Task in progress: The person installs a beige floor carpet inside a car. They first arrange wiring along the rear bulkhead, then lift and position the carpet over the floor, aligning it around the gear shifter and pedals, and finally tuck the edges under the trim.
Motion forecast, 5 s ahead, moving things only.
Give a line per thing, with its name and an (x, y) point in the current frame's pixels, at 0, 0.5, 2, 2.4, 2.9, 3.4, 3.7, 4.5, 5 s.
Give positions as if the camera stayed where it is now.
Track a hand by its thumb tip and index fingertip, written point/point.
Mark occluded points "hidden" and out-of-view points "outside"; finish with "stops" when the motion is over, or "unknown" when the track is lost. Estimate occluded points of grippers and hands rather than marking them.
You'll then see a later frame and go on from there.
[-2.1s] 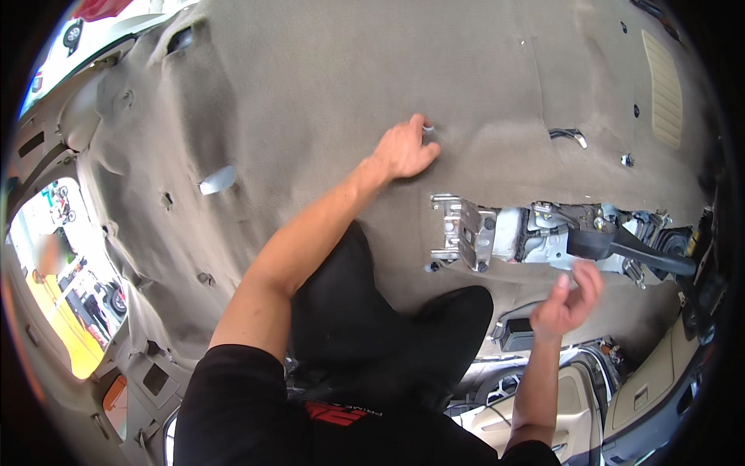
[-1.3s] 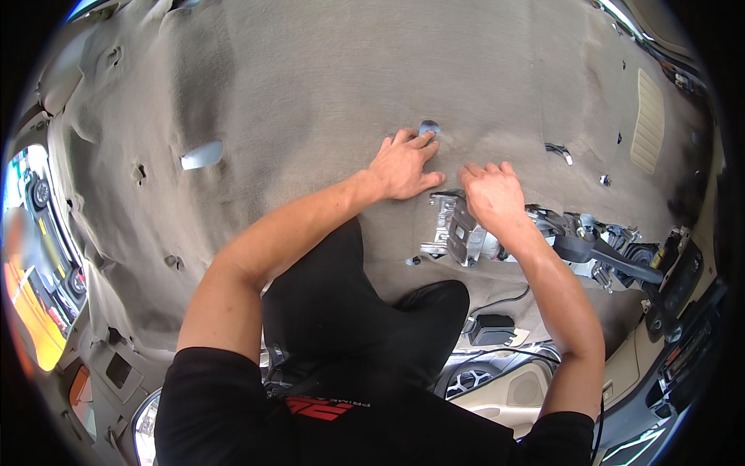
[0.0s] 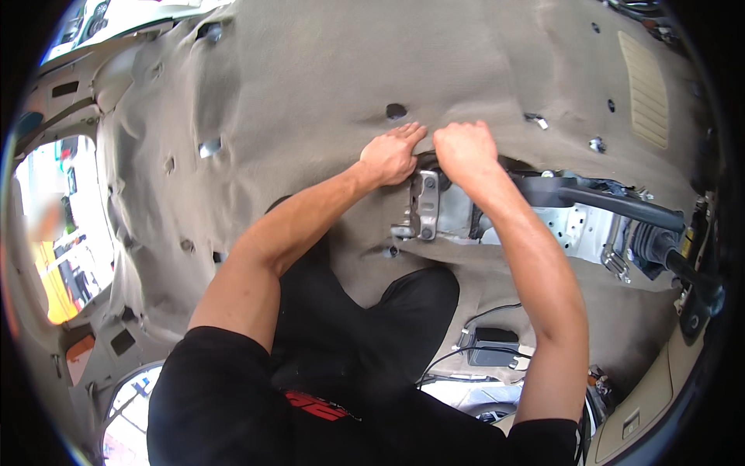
beige floor carpet: (338, 105) (329, 116) (286, 160) (282, 168) (275, 158) (248, 102) (243, 92) (251, 83) (259, 84)
left hand: (410, 156)/(418, 125) (430, 163)/(420, 134) (254, 141)/(256, 146) (247, 157)/(239, 141) (215, 146)/(208, 137) (217, 46)/(208, 39) (224, 40)/(213, 33) (218, 27)/(221, 28) (240, 31)/(240, 27)
right hand: (445, 148)/(446, 151) (447, 163)/(452, 148) (271, 145)/(268, 118) (265, 136)/(272, 107) unknown

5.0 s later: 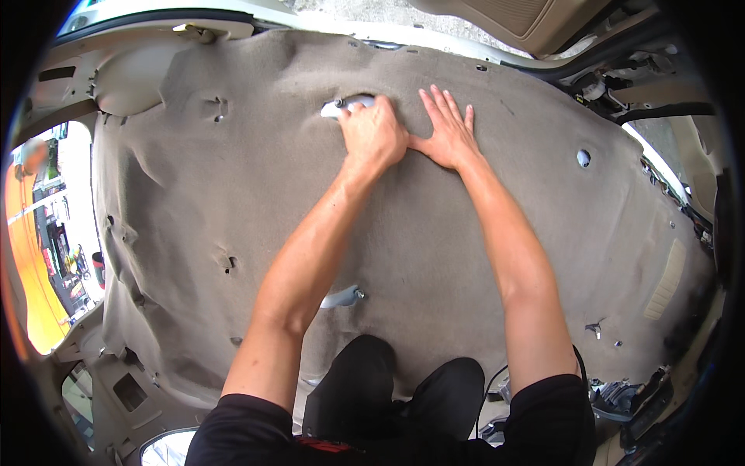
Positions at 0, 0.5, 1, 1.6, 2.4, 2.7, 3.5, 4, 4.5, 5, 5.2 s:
beige floor carpet: (407, 227) (418, 242) (415, 245) (411, 226) (428, 238) (460, 237) (426, 234) (451, 257) (460, 245) (412, 250) (417, 246)
left hand: (400, 127)/(395, 113) (434, 161)/(429, 145) (449, 169)/(430, 145) (402, 106)/(400, 92) (430, 78)/(410, 50) (398, 105)/(384, 73) (393, 173)/(380, 115) (389, 175)/(381, 118) (403, 191)/(404, 138) (436, 191)/(412, 148) (445, 195)/(442, 157)
right hand: (407, 144)/(428, 93) (429, 126)/(444, 94) (394, 115)/(424, 70) (409, 117)/(417, 90) (413, 115)/(420, 91) (439, 120)/(446, 98) (568, 156)/(591, 153) (567, 161)/(585, 158) (585, 162)/(596, 161) (503, 140)/(525, 116) (417, 110)/(431, 80)

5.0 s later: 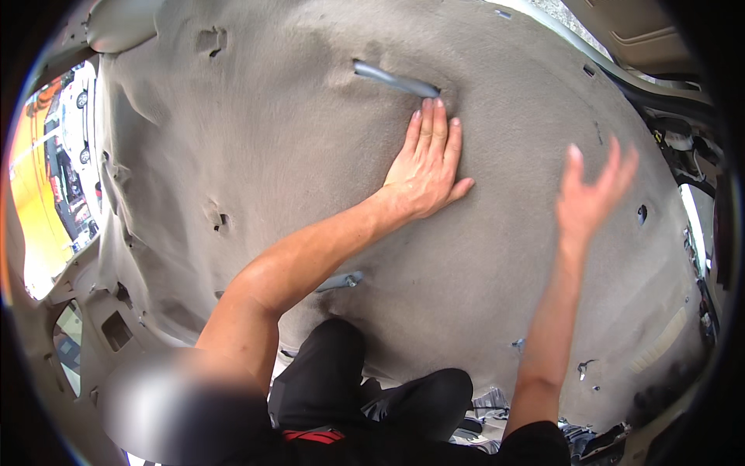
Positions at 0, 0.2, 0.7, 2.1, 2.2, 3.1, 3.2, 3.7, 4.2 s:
beige floor carpet: (425, 245) (431, 240) (406, 221) (571, 266) (575, 267) (598, 292) (591, 288) (585, 265) (592, 264)
left hand: (470, 180)/(454, 120) (480, 190)/(489, 143) (352, 33)/(365, 8) (609, 196)/(627, 168) (607, 193)/(624, 164) (596, 187)/(616, 157) (593, 186)/(614, 157) (595, 192)/(614, 162) (643, 244)/(669, 226)
right hand: (569, 148)/(603, 131) (472, 75)/(496, 43) (462, 76)/(488, 44) (680, 212)/(692, 228) (682, 215)/(685, 229) (662, 264)/(660, 263) (669, 256)/(660, 250) (660, 238)/(671, 228) (670, 247)/(663, 247)

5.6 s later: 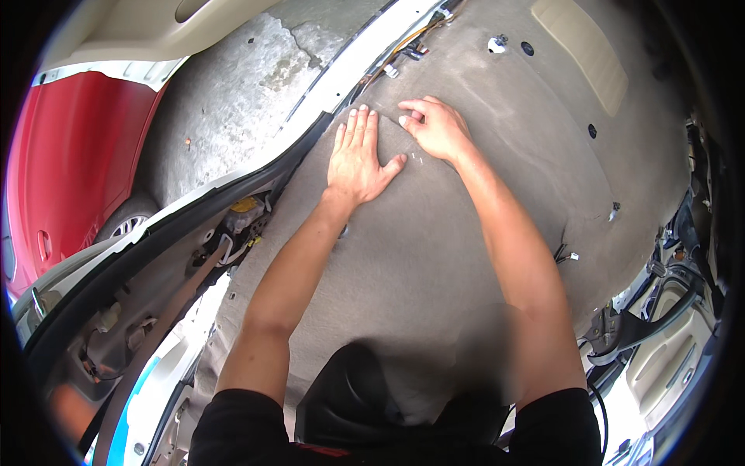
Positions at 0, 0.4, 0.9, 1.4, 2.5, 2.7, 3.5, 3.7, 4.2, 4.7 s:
beige floor carpet: (413, 274) (409, 268) (409, 261) (412, 265) (408, 260) (408, 261) (409, 254) (408, 255) (407, 253) (409, 249)
orange and black wiring harness: (398, 51) (398, 51) (398, 51) (398, 51) (413, 17) (411, 15) (408, 24) (411, 26) (384, 48) (383, 47)
left hand: (402, 157)/(371, 110) (396, 158)/(364, 110) (390, 165)/(359, 119) (392, 165)/(364, 120) (381, 119)/(367, 92) (373, 89)/(368, 81) (370, 88)/(371, 78) (370, 86)/(374, 75) (369, 85)/(370, 73) (381, 85)/(380, 67)
right hand: (404, 118)/(405, 105) (389, 125)/(386, 109) (361, 110)/(362, 80) (379, 92)/(372, 79) (393, 82)/(393, 75) (387, 75)/(393, 71) (390, 78)/(384, 64) (392, 76)/(387, 64) (387, 75)/(387, 62) (407, 72)/(400, 40)

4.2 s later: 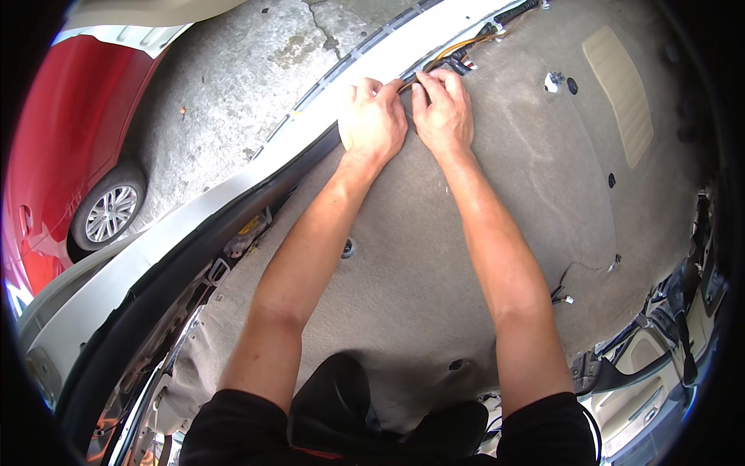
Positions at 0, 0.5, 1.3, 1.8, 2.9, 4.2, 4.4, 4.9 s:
left hand: (394, 96)/(398, 82) (407, 98)/(411, 77) (409, 90)/(416, 78) (411, 95)/(420, 86) (418, 72)/(407, 66) (416, 72)/(410, 72) (413, 75)/(410, 76) (398, 70)/(406, 65)
right hand: (417, 87)/(419, 73) (438, 89)/(440, 52) (429, 86)/(440, 75) (430, 86)/(437, 78) (429, 87)/(434, 75) (427, 96)/(429, 79) (428, 98)/(430, 79) (430, 94)/(440, 72)

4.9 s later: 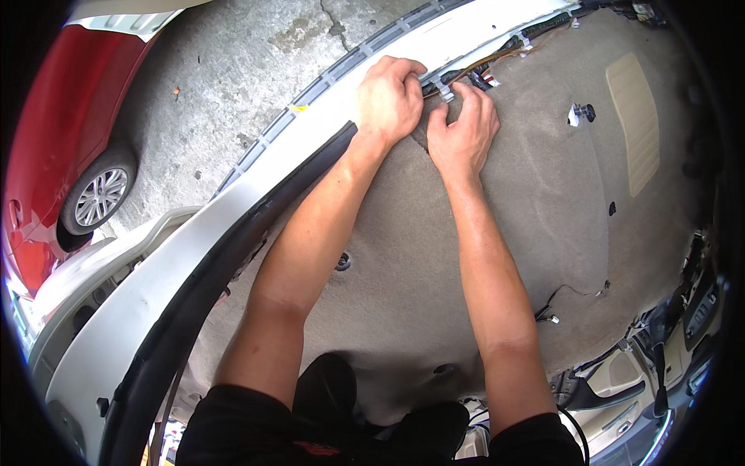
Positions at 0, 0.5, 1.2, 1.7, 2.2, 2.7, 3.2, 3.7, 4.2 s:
left hand: (413, 76)/(421, 71) (426, 95)/(430, 81) (424, 94)/(427, 82) (393, 77)/(405, 70) (405, 261)/(402, 217) (402, 252)/(399, 208) (387, 246)/(381, 212) (264, 309)/(227, 302) (261, 298)/(224, 292)
right hand: (443, 105)/(458, 83) (443, 100)/(455, 88) (444, 101)/(456, 89) (452, 106)/(457, 86) (445, 107)/(479, 81) (430, 190)/(454, 153) (409, 260)/(449, 234) (534, 358)/(542, 346) (538, 427)/(545, 422)

